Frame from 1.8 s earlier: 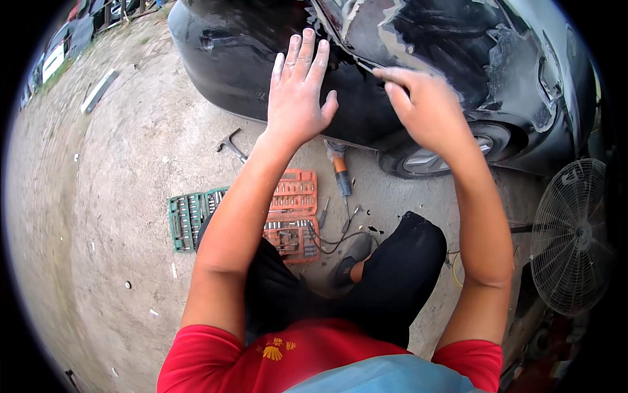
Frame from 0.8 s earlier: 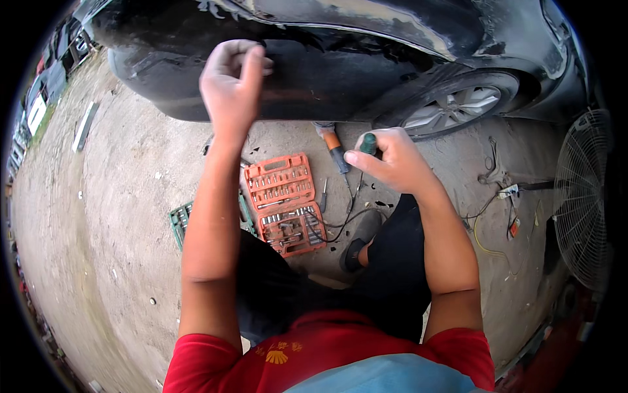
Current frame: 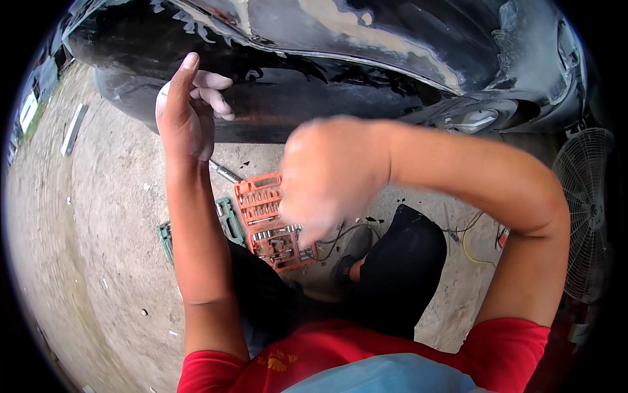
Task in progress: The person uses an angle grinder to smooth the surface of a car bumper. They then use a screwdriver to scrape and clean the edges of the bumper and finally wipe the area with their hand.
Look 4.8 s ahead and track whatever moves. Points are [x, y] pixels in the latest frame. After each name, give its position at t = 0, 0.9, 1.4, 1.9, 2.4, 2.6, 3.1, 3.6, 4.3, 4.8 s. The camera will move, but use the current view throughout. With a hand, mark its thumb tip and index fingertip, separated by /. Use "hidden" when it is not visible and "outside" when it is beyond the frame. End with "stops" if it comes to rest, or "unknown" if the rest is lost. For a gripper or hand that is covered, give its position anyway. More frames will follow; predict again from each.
green-handled screwdriver: hidden hidden [231, 118] [197, 102] [194, 119] [302, 167] [372, 176] [378, 187] [368, 194] [375, 196]
left hand: [186, 58]/[216, 76] [251, 82]/[282, 87] [277, 112]/[276, 114] [228, 80]/[238, 98] [213, 99]/[232, 102] [315, 159]/[305, 132] [338, 128]/[281, 57] unknown
right hand: [310, 213]/[315, 188] [341, 226]/[362, 204] [352, 216]/[372, 192] [306, 128]/[321, 117] [261, 151]/[275, 133] [297, 196]/[300, 166] [355, 184]/[371, 175] [363, 200]/[376, 185] [356, 211]/[364, 185] [361, 213]/[375, 196]

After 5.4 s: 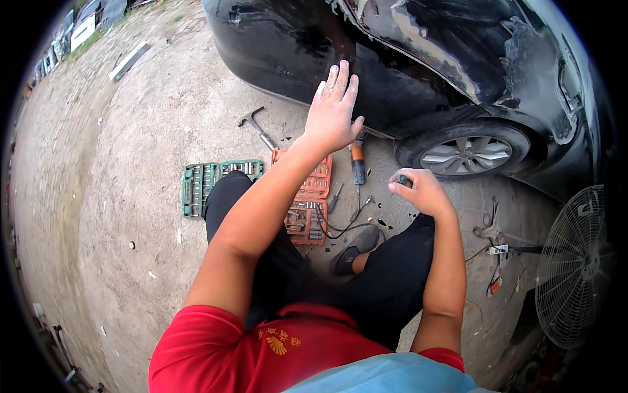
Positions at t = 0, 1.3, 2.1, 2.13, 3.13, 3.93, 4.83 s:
green-handled screwdriver: [403, 181] [381, 192] [364, 193] [363, 193] hidden hidden hidden
left hand: [358, 119]/[354, 76] [346, 98]/[335, 52] [347, 107]/[346, 68] [347, 105]/[346, 68] [377, 200]/[397, 153] [375, 195]/[397, 154] [378, 192]/[399, 154]
right hand: [391, 188]/[397, 183] [375, 204]/[376, 192] [354, 206]/[372, 202] [354, 206]/[372, 201] [359, 184]/[363, 169] [362, 185]/[364, 170] [366, 184]/[366, 165]

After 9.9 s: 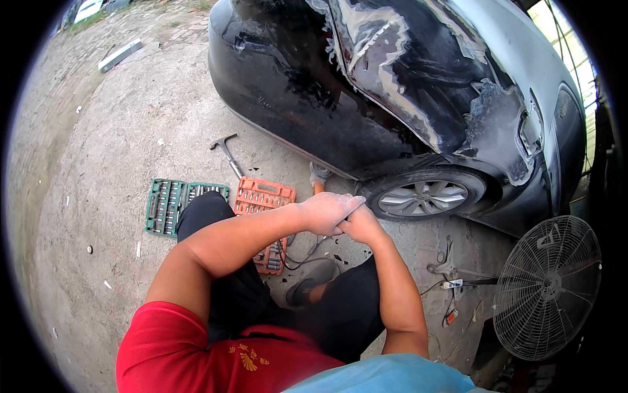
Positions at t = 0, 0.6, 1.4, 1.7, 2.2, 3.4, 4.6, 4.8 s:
left hand: [340, 226]/[360, 199] [349, 100]/[343, 49] [353, 142]/[358, 93] [348, 126]/[334, 76] [355, 169]/[360, 146] [320, 247]/[345, 208] [329, 245]/[348, 210] [330, 245]/[348, 211]
right hand: [332, 220]/[334, 205] [325, 221]/[334, 217] [321, 221]/[328, 216] [326, 224]/[333, 219] [319, 225]/[327, 219] [308, 232]/[301, 222] [315, 238]/[313, 233] [316, 238]/[314, 233]

